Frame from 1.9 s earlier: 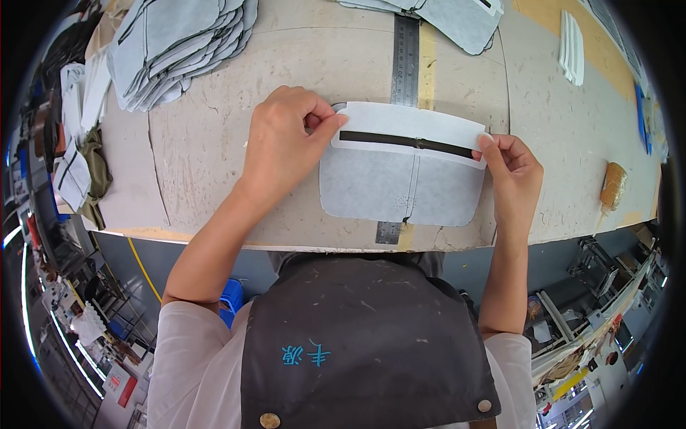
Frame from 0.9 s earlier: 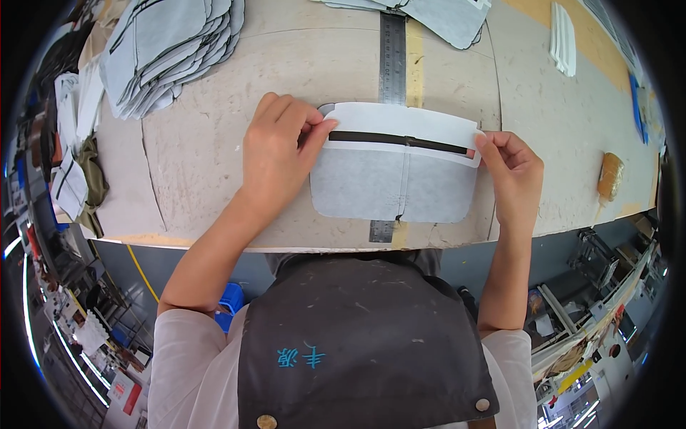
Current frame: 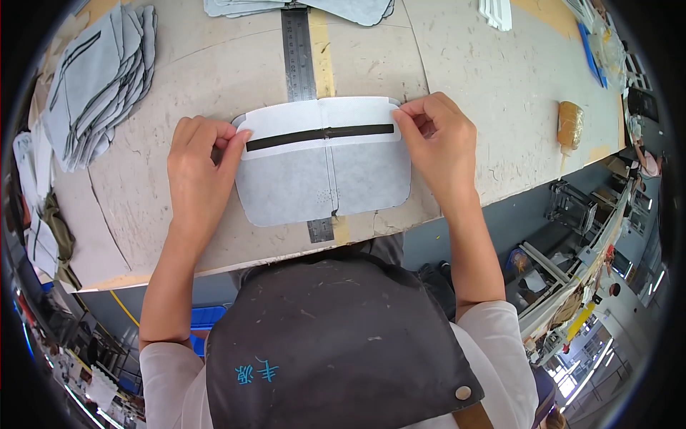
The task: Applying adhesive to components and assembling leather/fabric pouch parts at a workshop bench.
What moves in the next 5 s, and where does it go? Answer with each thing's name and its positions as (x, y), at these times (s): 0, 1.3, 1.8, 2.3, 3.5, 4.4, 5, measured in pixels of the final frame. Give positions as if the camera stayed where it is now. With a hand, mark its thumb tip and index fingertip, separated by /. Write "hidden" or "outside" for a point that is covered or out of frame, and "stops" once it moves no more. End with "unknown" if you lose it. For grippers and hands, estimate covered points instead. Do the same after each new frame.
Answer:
right hand: (400, 115)/(407, 117) (414, 160)/(405, 131) (419, 156)/(409, 128) (419, 156)/(410, 128) (386, 151)/(386, 138) (355, 164)/(345, 146) (353, 168)/(339, 144)

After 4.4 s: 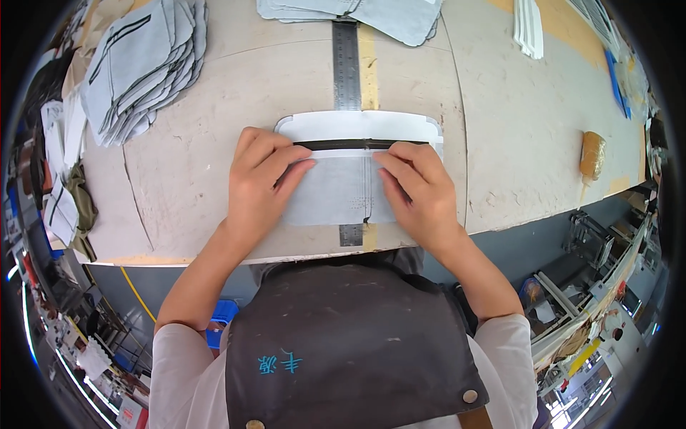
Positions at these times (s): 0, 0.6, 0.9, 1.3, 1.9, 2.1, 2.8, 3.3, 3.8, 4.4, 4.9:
white slotted reinforcement strip: (360, 129) (360, 128) (359, 127) (358, 130) (370, 130) (367, 131) (374, 136) (363, 128) (365, 126) (359, 127) (356, 127)
left hand: (304, 164)/(302, 154) (311, 166)/(314, 153) (329, 191)/(348, 168) (289, 196)/(305, 172) (355, 133)/(364, 108) (356, 130)/(360, 116) (366, 133)/(375, 111) (384, 112)/(366, 109) (384, 108)/(362, 106) (338, 117)/(332, 110) (314, 131)/(308, 129)
right hand: (388, 176)/(381, 157) (386, 179)/(375, 155) (401, 192)/(390, 167) (424, 196)/(417, 166) (404, 110)/(398, 98) (388, 108)/(388, 104) (397, 98)/(395, 87) (415, 168)/(408, 148) (413, 170)/(407, 148) (406, 166)/(374, 133) (403, 164)/(374, 133)

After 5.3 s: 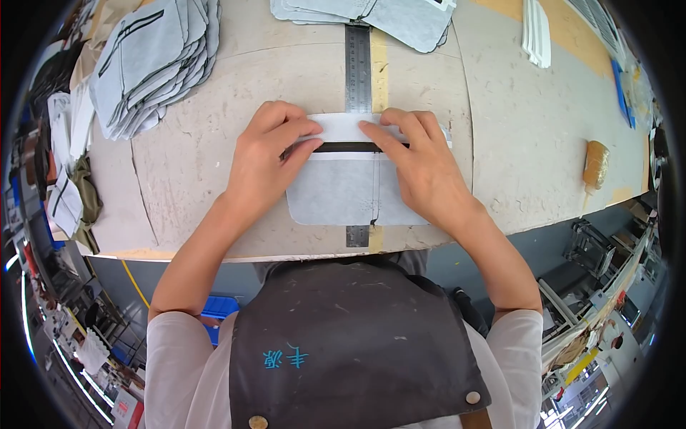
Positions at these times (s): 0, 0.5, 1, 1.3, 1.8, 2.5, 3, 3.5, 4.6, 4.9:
white slotted reinforcement strip: (367, 131) (368, 131) (370, 132) (368, 131) (369, 132) (369, 137) (366, 132) (370, 147) (372, 129) (382, 127)
grey slotted pouch panel: (366, 173) (366, 173) (366, 173) (366, 173) (366, 173) (366, 173) (365, 173) (369, 184) (371, 163) (378, 159)
left hand: (311, 143)/(315, 129) (310, 148)/(316, 139) (356, 191)/(368, 136) (324, 203)/(323, 141) (339, 183)/(352, 135) (280, 194)/(296, 153) (310, 146)/(311, 111) (316, 143)/(308, 139) (275, 129)/(278, 116) (284, 133)/(289, 122)
right hand: (403, 160)/(370, 132) (403, 162)/(365, 142) (397, 168)/(371, 142) (394, 174)/(383, 132) (389, 176)/(382, 133) (428, 195)/(427, 145) (444, 151)/(441, 116) (432, 147)/(437, 131) (457, 139)/(456, 120) (465, 132)/(463, 115)

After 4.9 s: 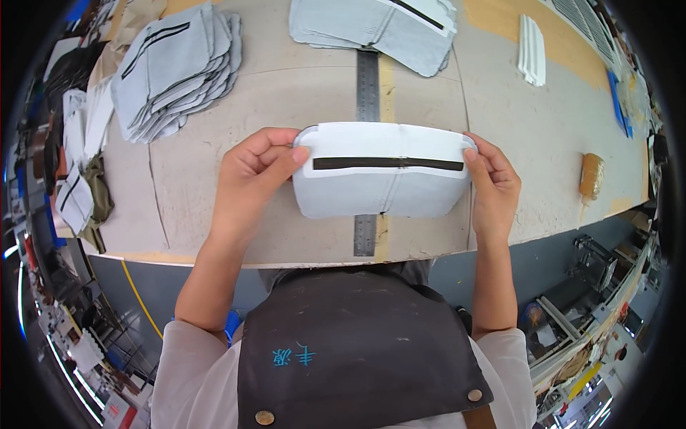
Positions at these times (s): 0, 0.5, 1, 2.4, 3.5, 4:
white slotted reinforcement strip: (390, 146) (395, 147) (402, 147) (402, 152) (394, 148) (399, 147)
grey slotted pouch panel: (386, 174) (389, 174) (397, 173) (399, 191) stops
left hand: (302, 147)/(306, 137) (312, 158)/(313, 135) (317, 165)/(320, 133) (373, 157)/(377, 141) (368, 160)/(367, 152) (368, 155)/(366, 149)
right hand: (465, 150)/(463, 135) (472, 148)/(470, 134) (483, 145)/(481, 131) (419, 173)/(417, 152) (399, 165)/(400, 157) (431, 166)/(430, 149)

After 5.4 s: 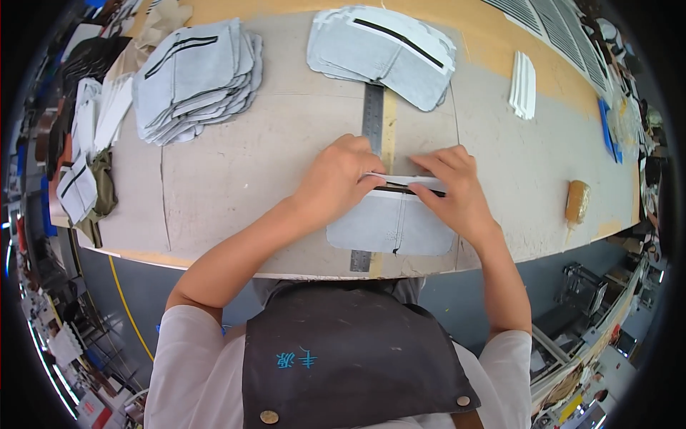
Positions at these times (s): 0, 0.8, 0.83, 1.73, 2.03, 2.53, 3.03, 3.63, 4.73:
white slotted reinforcement strip: (397, 180) (417, 22) (411, 30) stops
grey slotted pouch panel: (391, 214) (402, 49) (395, 53) stops
grey slotted pouch panel: (188, 64) (184, 63) (184, 62) (376, 188) (373, 193) (382, 189) (370, 183) stops
bunch of white slotted strips: (523, 85) (523, 85) (523, 85) (523, 85) (523, 85) (523, 85) (511, 84) (529, 109) (490, 146)
left hand: (370, 180)/(375, 158) (226, 79)/(220, 70) (220, 79)/(215, 70) (320, 161)/(317, 163) (310, 154)/(295, 179) (314, 153)/(300, 161) (418, 138)/(420, 123) (517, 112)/(510, 116) (497, 163)/(482, 152)
right hand: (419, 185)/(417, 160) (468, 46)/(457, 48) (470, 41)/(462, 42) (432, 163)/(420, 171) (434, 164)/(440, 191) (452, 165)/(455, 187) (504, 95)/(518, 101) (526, 130)/(516, 123) (561, 187)/(556, 185)

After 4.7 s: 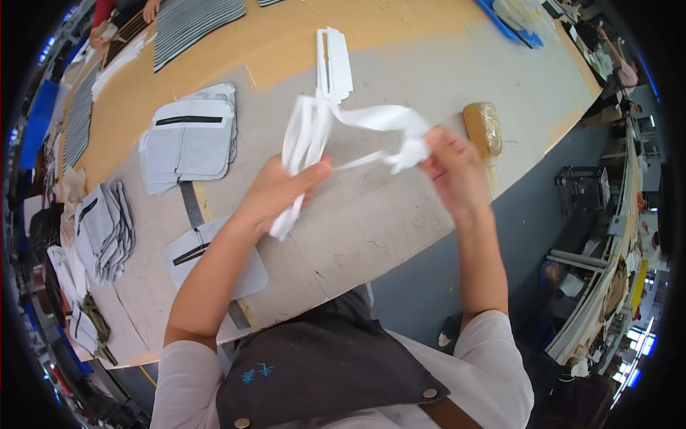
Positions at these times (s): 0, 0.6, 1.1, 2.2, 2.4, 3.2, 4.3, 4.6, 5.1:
bunch of white slotted strips: (301, 161) (310, 182) (314, 191) (342, 196) (317, 201) (281, 203) (302, 84) stops
white slotted reinforcement strip: (384, 123) (381, 178) (357, 176) (425, 170) stops
white slotted reinforcement strip: hidden hidden hidden hidden hidden (364, 202) (346, 195) stops
white slotted reinforcement strip: hidden hidden hidden hidden hidden hidden (327, 210) (314, 230) (316, 227)
left hand: (325, 169)/(318, 162) (356, 187)/(351, 179) (364, 207)/(355, 195) (371, 203)/(368, 198) (342, 202)/(341, 200) (301, 195)/(305, 199) (279, 79)/(256, 61) (318, 234)/(313, 193) (341, 234)/(330, 176)
right hand: (432, 136)/(424, 138) (387, 205)/(386, 214) (371, 215)/(370, 219) (408, 208)/(410, 210) (418, 207)/(428, 204) (383, 219)/(392, 233) (353, 231)/(357, 232) (335, 251)/(343, 249) (387, 167)/(384, 140)

